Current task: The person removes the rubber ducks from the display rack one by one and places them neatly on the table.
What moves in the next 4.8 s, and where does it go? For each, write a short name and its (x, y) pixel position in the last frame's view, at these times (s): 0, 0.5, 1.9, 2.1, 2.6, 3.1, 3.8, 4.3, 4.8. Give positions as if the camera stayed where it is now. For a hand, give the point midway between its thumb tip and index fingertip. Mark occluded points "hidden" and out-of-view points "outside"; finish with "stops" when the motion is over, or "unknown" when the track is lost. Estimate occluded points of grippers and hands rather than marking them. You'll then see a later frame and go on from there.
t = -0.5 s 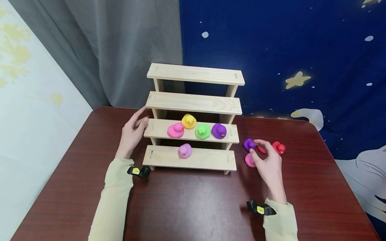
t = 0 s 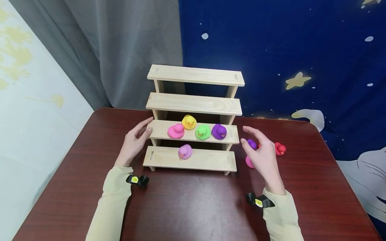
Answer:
purple rubber duck: (219, 132) (219, 132) (224, 134) (228, 137) (240, 141) (249, 145) (260, 151) (267, 157) (268, 160)
right hand: (238, 133) (226, 132) (220, 134) (225, 137) (237, 142) (247, 144) (259, 151) (266, 156) (266, 160)

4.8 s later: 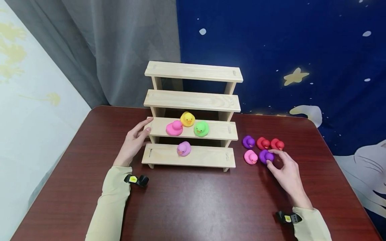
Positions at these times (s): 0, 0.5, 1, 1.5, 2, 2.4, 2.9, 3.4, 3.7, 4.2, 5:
green rubber duck: (201, 129) (201, 129) (201, 129) (201, 129) (201, 129) (201, 129) (201, 129) (201, 129) (201, 129) (201, 129) (214, 134)
right hand: (265, 157) (264, 159) (264, 158) (259, 153) (246, 149) (233, 143) (225, 136) (207, 135) (201, 130) (195, 128) (208, 134)

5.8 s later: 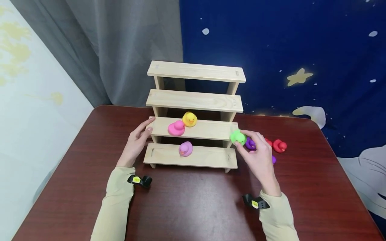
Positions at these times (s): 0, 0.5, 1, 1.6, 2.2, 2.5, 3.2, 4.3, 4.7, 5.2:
green rubber duck: (238, 138) (254, 142) (268, 147) (284, 151) (285, 159) stops
right hand: (233, 137) (250, 143) (266, 147) (283, 151) (285, 158) (283, 161) (285, 153) (243, 135) (225, 132) (207, 128)

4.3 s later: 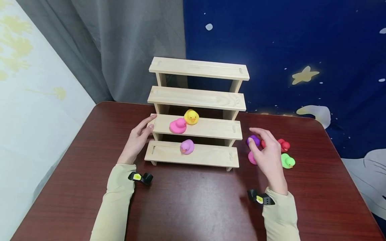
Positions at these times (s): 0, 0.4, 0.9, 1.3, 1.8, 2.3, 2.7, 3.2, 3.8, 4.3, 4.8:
yellow rubber duck: (191, 117) (191, 117) (191, 117) (191, 117) (191, 117) (192, 118) (197, 121) (204, 125) (216, 130) (224, 135) (235, 140)
right hand: (246, 134) (228, 131) (209, 127) (198, 120) (189, 115) (188, 116) (192, 120) (199, 125) (212, 131) (219, 135) (232, 140)

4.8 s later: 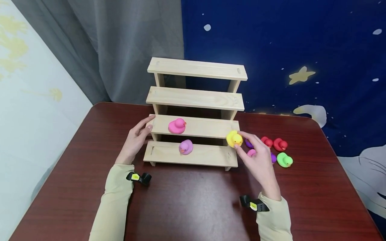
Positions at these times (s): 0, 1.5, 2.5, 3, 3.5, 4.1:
yellow rubber duck: (234, 139) (261, 160) (255, 173) stops
right hand: (231, 140) (260, 163) (254, 176) (255, 169) (246, 155) (220, 150)

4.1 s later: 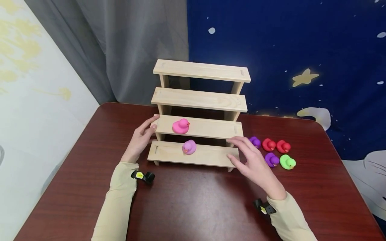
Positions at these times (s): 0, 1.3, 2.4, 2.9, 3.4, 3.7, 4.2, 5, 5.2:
pink rubber duck: (181, 127) (181, 127) (184, 129) (191, 132) (200, 135) (207, 136) (218, 139) (237, 146) (242, 147)
right hand: (223, 150) (182, 128) (181, 127) (189, 130) (199, 134) (206, 136) (217, 140) (237, 147) (242, 149)

